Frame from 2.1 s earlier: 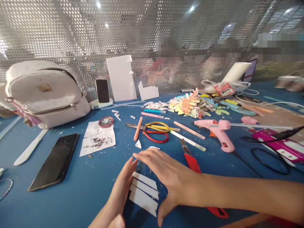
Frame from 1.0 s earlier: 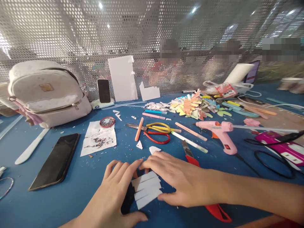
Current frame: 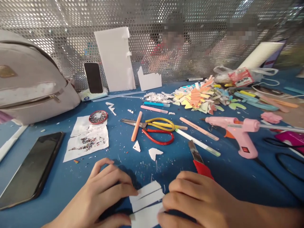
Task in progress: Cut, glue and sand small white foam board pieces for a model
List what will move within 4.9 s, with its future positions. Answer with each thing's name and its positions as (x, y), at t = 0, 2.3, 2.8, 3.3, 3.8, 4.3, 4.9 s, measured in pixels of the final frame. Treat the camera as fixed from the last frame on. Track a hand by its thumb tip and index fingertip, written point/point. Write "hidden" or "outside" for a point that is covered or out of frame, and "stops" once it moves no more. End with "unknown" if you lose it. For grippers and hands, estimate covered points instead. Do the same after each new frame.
red utility knife: (202, 167) (202, 167) (202, 167) (202, 167) (202, 167) (202, 167) (219, 205)
right hand: (166, 214)/(162, 215) (164, 201)/(162, 196) outside/(148, 183) outside/(152, 191) outside/(149, 189) (156, 224)/(149, 186) (241, 214)/(211, 207)

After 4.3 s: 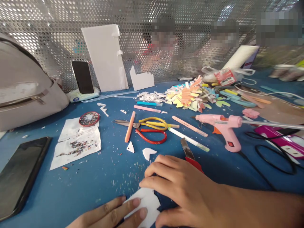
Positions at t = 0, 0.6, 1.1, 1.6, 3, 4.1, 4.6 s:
white foam board strips: (145, 206) (145, 208) (146, 218) (145, 215) (144, 214) (145, 217) (146, 216)
red utility knife: (192, 161) (209, 198) outside outside outside hidden hidden
right hand: (150, 225)/(143, 187) (227, 205)/(202, 200) outside (195, 227)/outside outside unknown

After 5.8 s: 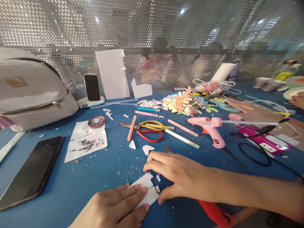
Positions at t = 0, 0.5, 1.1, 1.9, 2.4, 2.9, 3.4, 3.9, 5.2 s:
white foam board strips: (146, 191) (144, 193) (145, 193) (142, 223) (141, 216) (148, 205) (149, 211) outside outside
red utility knife: (209, 208) (209, 208) (209, 208) (209, 208) (209, 208) (201, 192) (185, 172) (142, 116) (124, 104)
pink marker: (146, 113) (146, 113) (146, 113) (146, 113) (146, 113) (146, 113) (146, 113) hidden (139, 114)
small white foam offcuts: (158, 184) (155, 180) (155, 173) (150, 97) hidden hidden hidden hidden hidden
left hand: (137, 217)/(147, 205) (136, 219)/(146, 205) (138, 218)/(146, 204) (138, 226)/(148, 209) (137, 214)/(150, 209) (142, 208)/(146, 175) (124, 201)/(150, 172) (129, 201)/(154, 180) (128, 206)/(153, 184)
right hand: (157, 199)/(147, 176) (156, 187)/(150, 176) (158, 176)/(154, 176) (144, 99)/(145, 94) (146, 153)/(140, 150) (197, 175)/(183, 183) (197, 164)/(185, 163) (147, 120)/(146, 115) (140, 115)/(141, 112)

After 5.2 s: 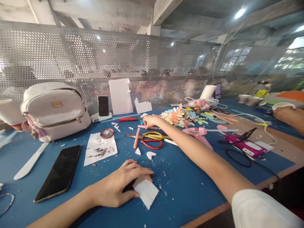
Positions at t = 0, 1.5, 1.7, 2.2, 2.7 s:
white foam board strips: (146, 191) (148, 177) stops
pink marker: (142, 127) (166, 129) (169, 136) (172, 136) (167, 142)
heart-shaped white foam piece: (151, 155) (151, 155) (151, 155) (154, 168) (150, 169)
left hand: (138, 196)/(156, 174) (137, 174)/(151, 161) (151, 160)/(154, 152) (149, 165)/(154, 168) (144, 163)/(146, 169)
right hand: (143, 127)/(143, 125) (163, 128)/(162, 130) (165, 133)/(164, 141) (162, 135)/(161, 141) (156, 139)/(153, 140)

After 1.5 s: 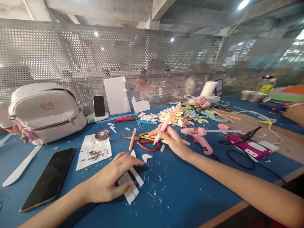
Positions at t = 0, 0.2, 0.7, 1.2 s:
pink marker: (161, 131) (164, 139) (167, 139) (161, 146)
heart-shaped white foam piece: (146, 157) (146, 157) (150, 173) (144, 173)
left hand: (130, 180)/(145, 166) (146, 164)/(149, 155) (143, 170)/(149, 172) (138, 168)/(140, 174)
right hand: (158, 130)/(158, 132) (160, 136)/(160, 143) (157, 137)/(157, 143) (151, 142)/(148, 142)

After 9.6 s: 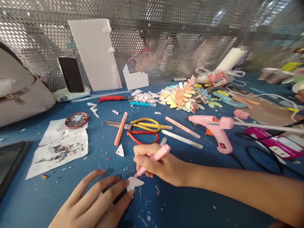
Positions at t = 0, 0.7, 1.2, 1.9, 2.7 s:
pink marker: (153, 160) (157, 159) (163, 175) (157, 169) (158, 174)
heart-shaped white foam piece: hidden (135, 190) (137, 190) (140, 196) (139, 195)
right hand: (129, 160)/(148, 172) (134, 158)/(133, 157) (134, 166)/(143, 178) (127, 168)/(148, 176) (128, 172)/(150, 181)

